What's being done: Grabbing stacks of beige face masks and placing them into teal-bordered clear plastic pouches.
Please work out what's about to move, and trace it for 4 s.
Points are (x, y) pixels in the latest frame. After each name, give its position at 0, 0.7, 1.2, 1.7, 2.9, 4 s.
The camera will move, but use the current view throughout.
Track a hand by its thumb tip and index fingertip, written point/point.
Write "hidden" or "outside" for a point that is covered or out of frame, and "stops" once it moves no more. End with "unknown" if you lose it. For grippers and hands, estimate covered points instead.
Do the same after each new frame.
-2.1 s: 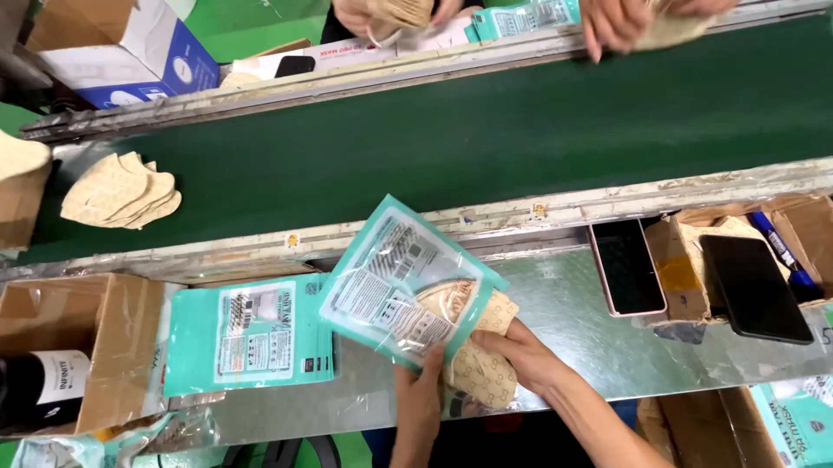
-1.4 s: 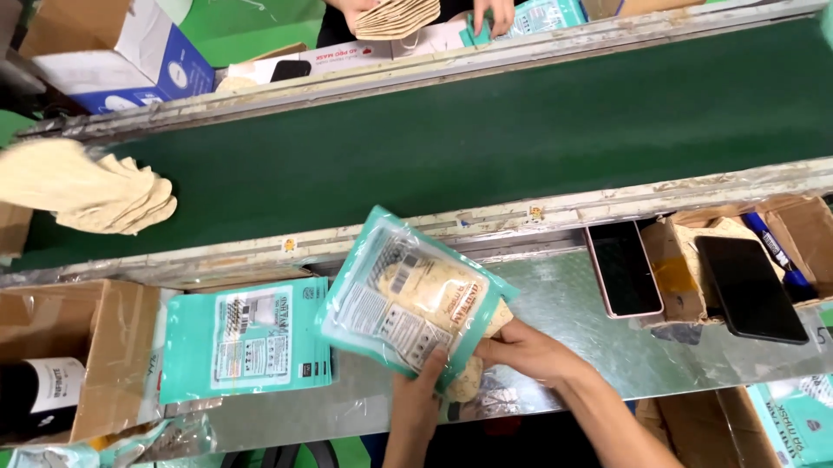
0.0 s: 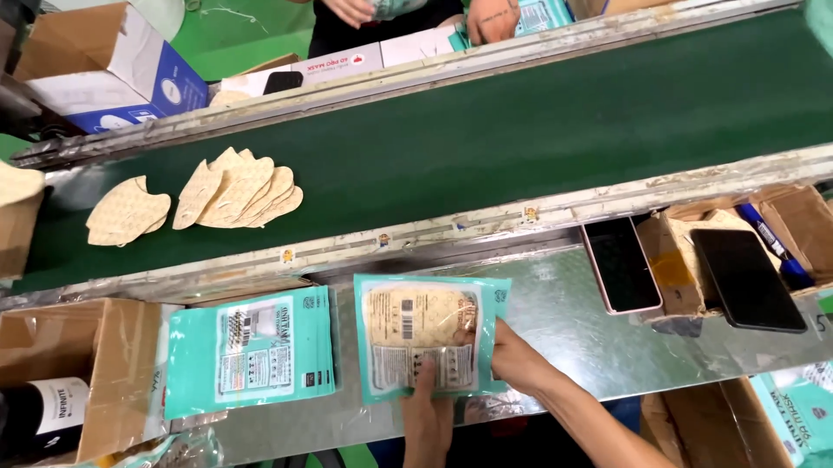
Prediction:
teal-bordered clear plastic pouch: (429, 335) (495, 304) (479, 314) (515, 313) (498, 397) (494, 406)
stack of beige face masks: (419, 320) (489, 296) (475, 310) hidden hidden hidden
left hand: (429, 364)/(419, 347) (489, 336)/(497, 320) unknown
right hand: (458, 335)/(447, 326) (569, 306)/(558, 306) (534, 316)/(524, 294) (518, 350)/(505, 329) (505, 397)/(507, 381) (520, 407)/(514, 390)

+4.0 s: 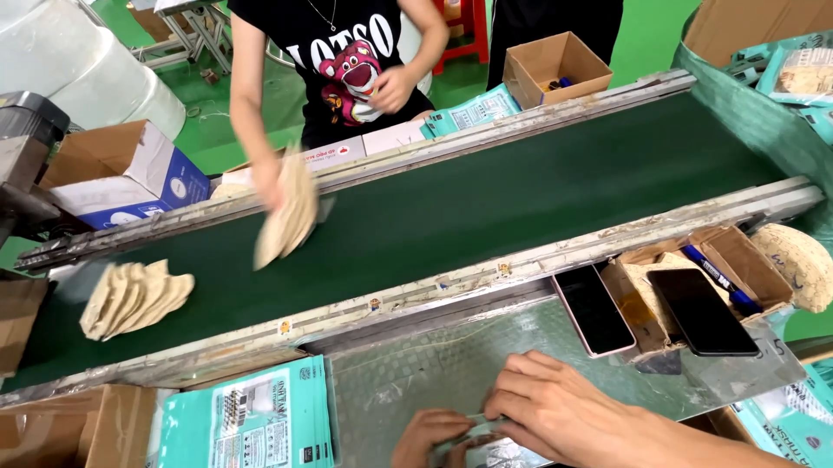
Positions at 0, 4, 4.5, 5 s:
teal-bordered clear plastic pouch: (484, 442) (566, 310) outside hidden
stack of beige face masks: hidden (553, 308) outside hidden
right hand: (505, 434)/(498, 418) (614, 272)/(603, 270) (734, 183)/(708, 187) (442, 416)/(441, 414)

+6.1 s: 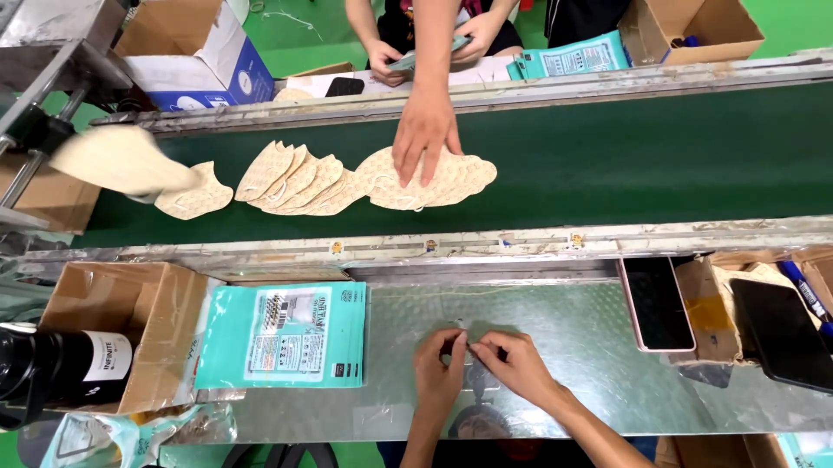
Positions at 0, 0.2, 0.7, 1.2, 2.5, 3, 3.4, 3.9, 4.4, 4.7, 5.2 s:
stack of beige face masks: (297, 181) (297, 181) (302, 180) (416, 243) (519, 332) (527, 340) (528, 333) (524, 333) (452, 395) (478, 370) (514, 368)
left hand: (462, 337)/(461, 332) (447, 337)/(442, 327) (338, 214)/(295, 145) (420, 289)/(421, 261) unknown
right hand: (475, 348)/(479, 353) (477, 348)/(480, 354) (479, 347)/(482, 353) (517, 284)/(476, 282) (534, 338)/(529, 298) (538, 365)/(540, 289) (536, 382)/(539, 276) (536, 382)/(522, 279) (466, 424)/(457, 392) (490, 388)/(481, 364) (520, 380)/(512, 356)

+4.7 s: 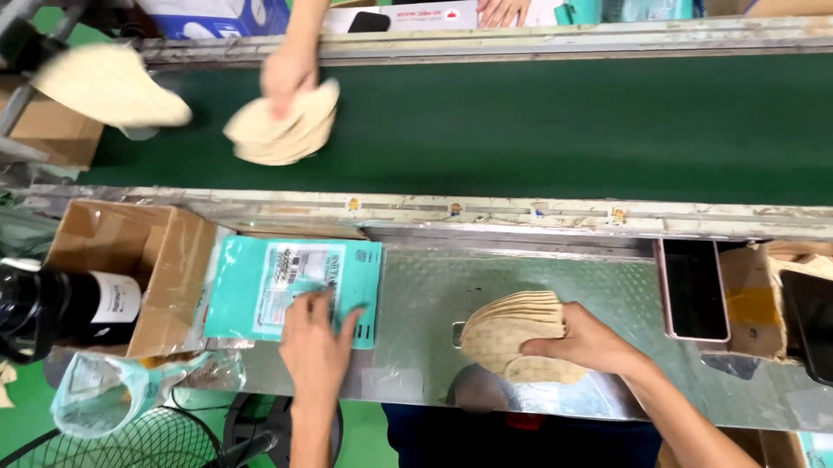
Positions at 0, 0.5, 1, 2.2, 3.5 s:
stack of beige face masks: (518, 335) (551, 336) (437, 356) (366, 302) (363, 300)
teal-bordered clear plastic pouch: (294, 290) (294, 290) (294, 290) (325, 314) (322, 320)
left hand: (352, 307)/(326, 289) (313, 294)/(302, 289) (283, 302)/(278, 299) (227, 268)/(225, 274) (206, 310)/(203, 316)
right hand: (524, 353)/(515, 328) (554, 347)/(546, 322) (451, 367)/(438, 322) (373, 305)/(371, 275) (369, 306)/(359, 284)

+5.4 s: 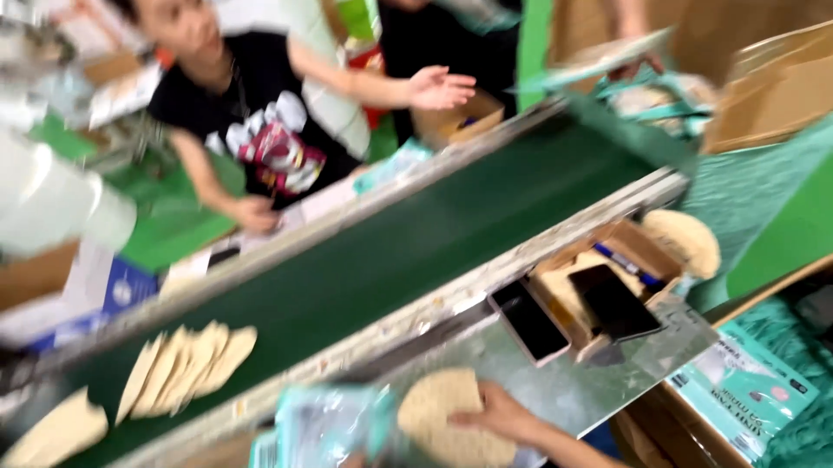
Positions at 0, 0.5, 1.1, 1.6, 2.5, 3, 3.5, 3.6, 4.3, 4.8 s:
stack of beige face masks: (449, 416) (489, 398) (433, 440) (429, 445) (430, 462) outside outside (474, 458) (508, 437) (493, 452)
teal-bordered clear plastic pouch: (338, 423) (358, 432) (370, 433) (392, 412) (419, 406) (390, 435) (355, 467) (398, 428) (419, 391) (424, 393)
teal-bordered clear plastic pouch: hidden (284, 463) (306, 459) stops
left hand: (384, 446)/(372, 441) (397, 432)/(389, 436) (412, 449)/(399, 427) (402, 457)/(404, 436) outside/(373, 454) unknown
right hand: (453, 420)/(448, 396) (486, 395)/(487, 382) (438, 435)/(426, 412) (436, 445)/(412, 414) (438, 464)/(426, 452) outside outside (472, 462)/(460, 445) (491, 426)/(481, 412) (491, 434)/(475, 425)

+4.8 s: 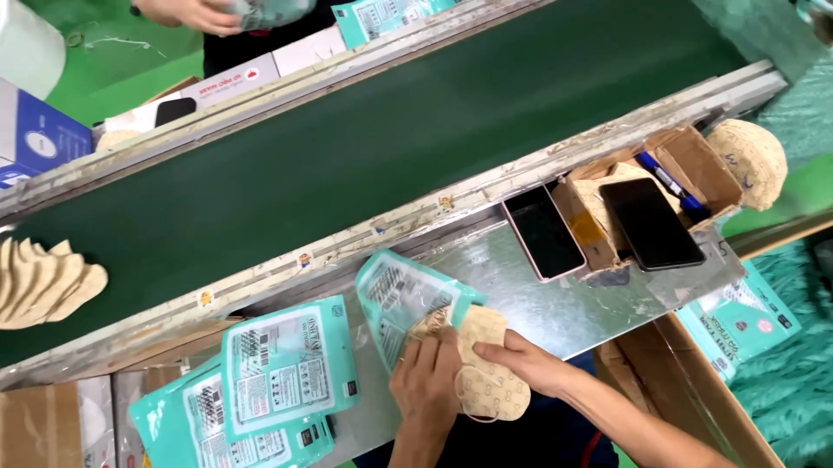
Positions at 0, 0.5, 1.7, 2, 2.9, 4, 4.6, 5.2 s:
stack of beige face masks: (479, 361) (467, 361) (461, 327) (457, 316) (480, 253) (436, 266) (398, 275) (458, 341)
teal-bordered clear plastic pouch: (414, 307) (397, 307) (415, 305) (421, 287) (458, 266) (439, 282) (413, 294) (457, 330)
left hand: (461, 349)/(449, 327) (396, 367)/(376, 347) (456, 419)/(438, 391) (489, 334)/(467, 310) (448, 348)/(448, 357) (436, 336)/(449, 324) (446, 343)/(439, 325) (442, 345)/(426, 302)
right hand: (479, 346)/(462, 334) (486, 350)/(463, 321) (495, 338)/(468, 314) (481, 335)/(465, 328) (479, 299)/(466, 286) (457, 331)/(446, 322) (512, 369)/(520, 301) (483, 341)/(489, 313)

